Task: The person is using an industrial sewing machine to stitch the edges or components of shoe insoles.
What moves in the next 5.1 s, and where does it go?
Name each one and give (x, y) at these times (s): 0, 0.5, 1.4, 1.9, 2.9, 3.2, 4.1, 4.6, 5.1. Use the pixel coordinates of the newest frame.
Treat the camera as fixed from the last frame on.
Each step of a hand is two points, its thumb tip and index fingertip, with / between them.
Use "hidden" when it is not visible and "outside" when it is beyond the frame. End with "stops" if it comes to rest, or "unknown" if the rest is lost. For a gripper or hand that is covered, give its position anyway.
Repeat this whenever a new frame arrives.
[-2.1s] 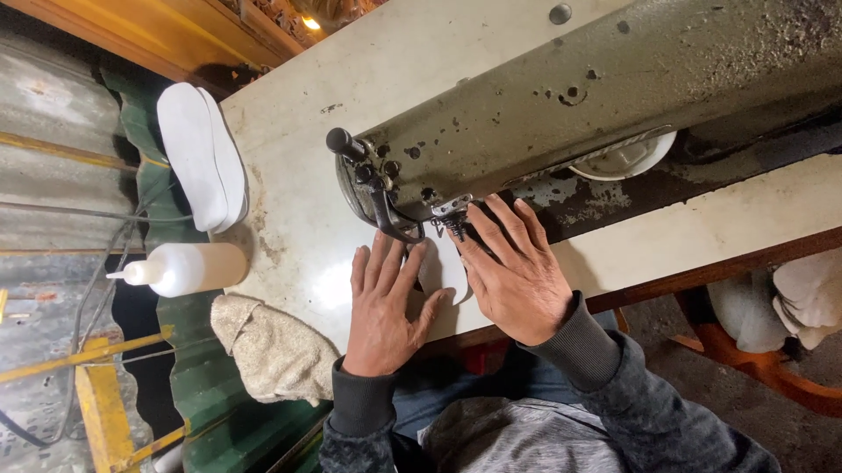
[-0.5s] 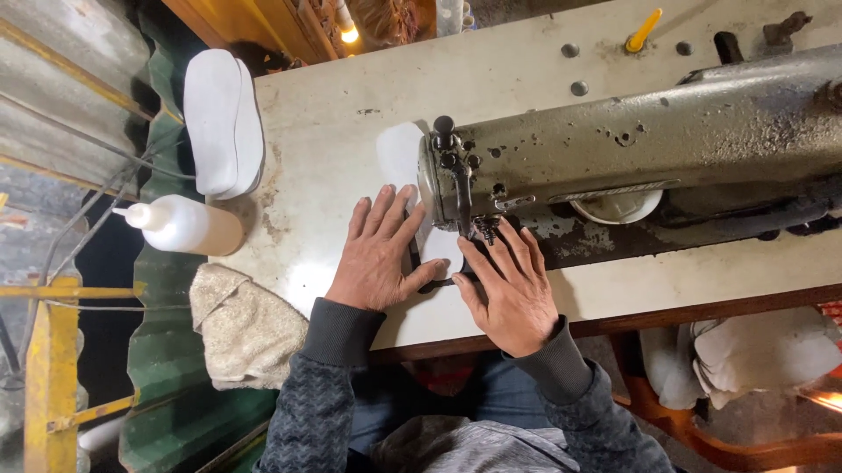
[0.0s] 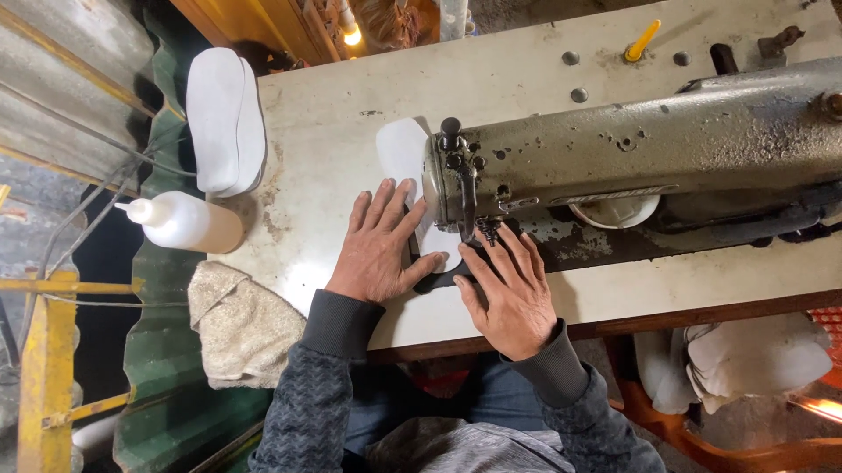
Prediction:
white fabric insole: (417, 194) (417, 188) (411, 176) (401, 174) (391, 262) (397, 273) (462, 301) (461, 293) (466, 282)
left hand: (445, 258)/(425, 203) (444, 249)/(425, 196) (449, 250)/(421, 189) (448, 245)/(421, 201) (421, 287)/(398, 249) (416, 308)/(391, 264) (473, 391)/(467, 356) (478, 371)/(473, 337) (486, 364)/(479, 329)
right hand: (457, 278)/(462, 249) (457, 278)/(462, 252) (452, 279)/(463, 244) (452, 278)/(465, 239) (458, 279)/(470, 241) (459, 280)/(471, 237) (483, 270)/(469, 243) (484, 270)/(468, 244) (493, 272)/(470, 243)

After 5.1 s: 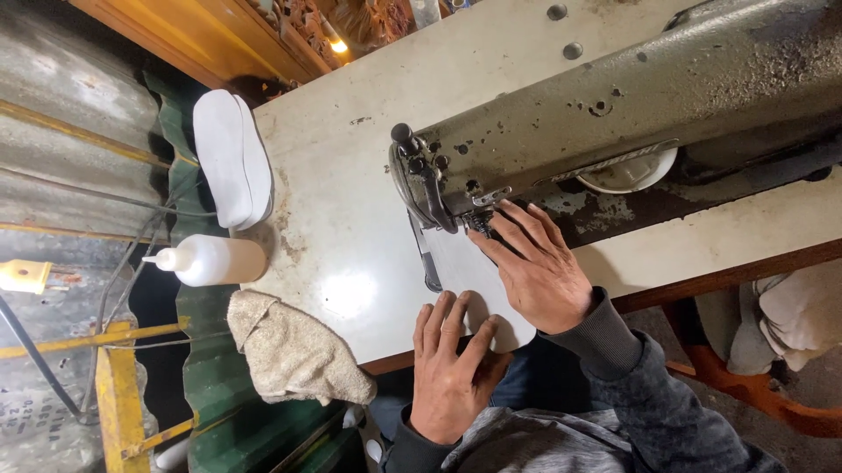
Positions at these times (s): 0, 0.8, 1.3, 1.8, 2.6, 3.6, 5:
white fabric insole: (474, 273) (475, 267) (471, 260) (467, 254) (463, 251) (460, 247) (443, 233)
left hand: (507, 352)/(494, 319) (500, 340)/(493, 303) (486, 330)/(483, 300) (491, 323)/(468, 271) (470, 293)/(454, 252) (460, 275)/(436, 235) (453, 258)/(433, 206)
right hand: (502, 258)/(471, 232) (505, 255)/(476, 231) (505, 257)/(477, 231) (500, 256)/(478, 231) (496, 252)/(484, 237) (466, 285)/(486, 234) (467, 265)/(476, 230)

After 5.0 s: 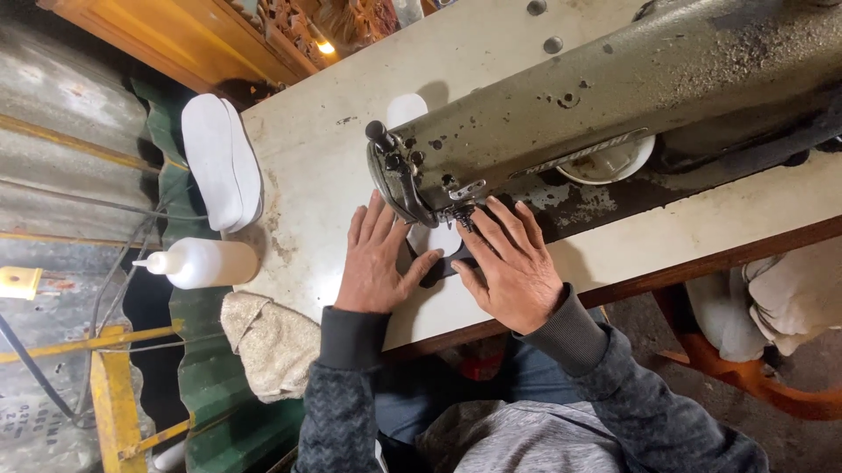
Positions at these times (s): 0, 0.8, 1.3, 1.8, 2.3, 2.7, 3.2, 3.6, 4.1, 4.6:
white fabric insole: (429, 231) (389, 189) (385, 243) (402, 271) (433, 281) (447, 281) (445, 274) (446, 265) (445, 258) (445, 252)
left hand: (440, 255)/(419, 204) (442, 253)/(411, 203) (441, 276)/(418, 244) (444, 295)/(424, 261) (473, 340)/(448, 293) (476, 364)/(459, 328) (468, 347)/(453, 314) (465, 338)/(451, 301) (463, 330)/(447, 294) (457, 321)/(447, 287)
right hand: (452, 262)/(461, 227) (453, 261)/(461, 227) (463, 254)/(462, 225) (464, 256)/(463, 223) (472, 251)/(468, 232) stops

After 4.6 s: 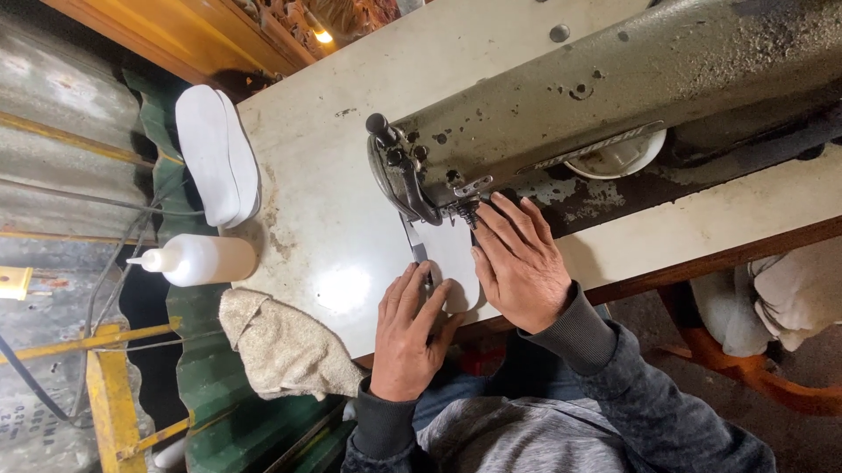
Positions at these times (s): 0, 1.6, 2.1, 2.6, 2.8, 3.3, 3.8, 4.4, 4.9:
white fabric insole: (446, 247) (472, 240) (451, 235) (450, 226) (448, 229) (416, 171) (415, 154) (397, 146) (390, 139)
right hand: (474, 247)/(473, 228) (484, 262)/(486, 221) (486, 263)/(490, 219) (466, 255)/(477, 220) (463, 255)/(475, 220) (464, 254)/(473, 223) stops

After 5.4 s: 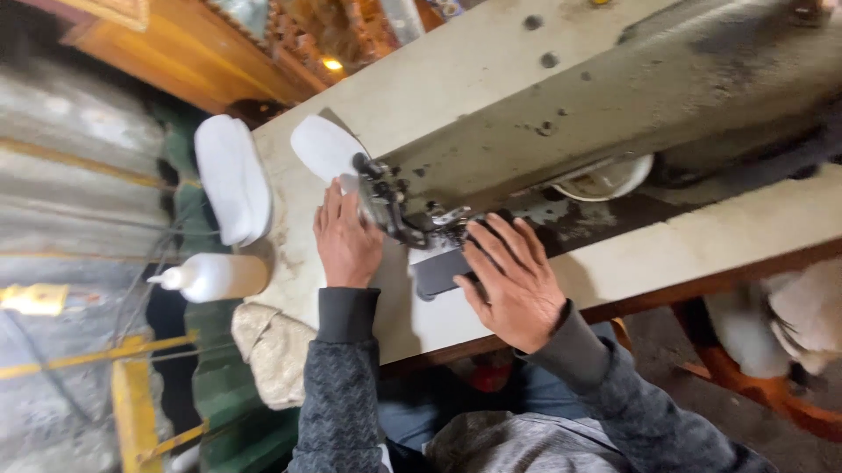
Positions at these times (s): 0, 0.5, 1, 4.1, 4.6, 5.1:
white fabric insole: (345, 171) (308, 181) (311, 188) hidden (227, 182) (227, 182)
white fabric insole: hidden hidden hidden outside (599, 368) (449, 375)
left hand: (371, 211)/(359, 194) (348, 227)/(315, 199) (308, 230)/(303, 199) unknown
right hand: (455, 276)/(466, 247) (454, 280)/(465, 253) (461, 283)/(464, 252) outside unknown

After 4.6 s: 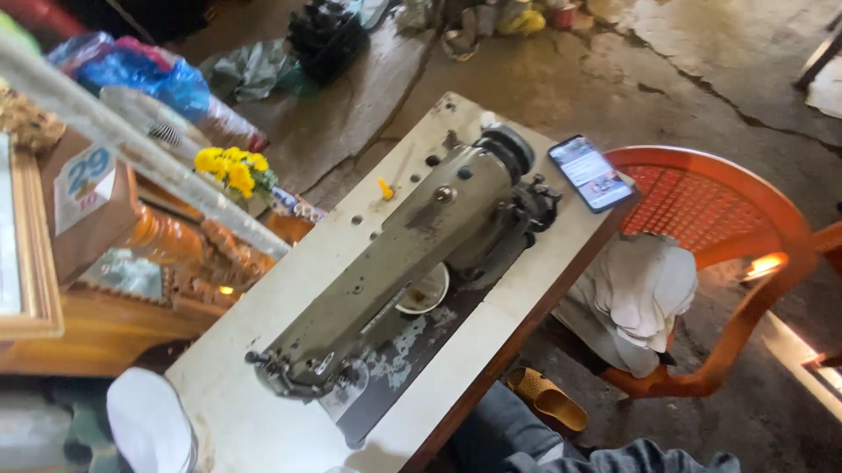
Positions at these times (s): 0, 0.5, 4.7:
white fabric insole: (449, 415) outside (374, 461)
left hand: (364, 456)/(354, 438) (360, 466)/(352, 437) (351, 438)/(352, 405)

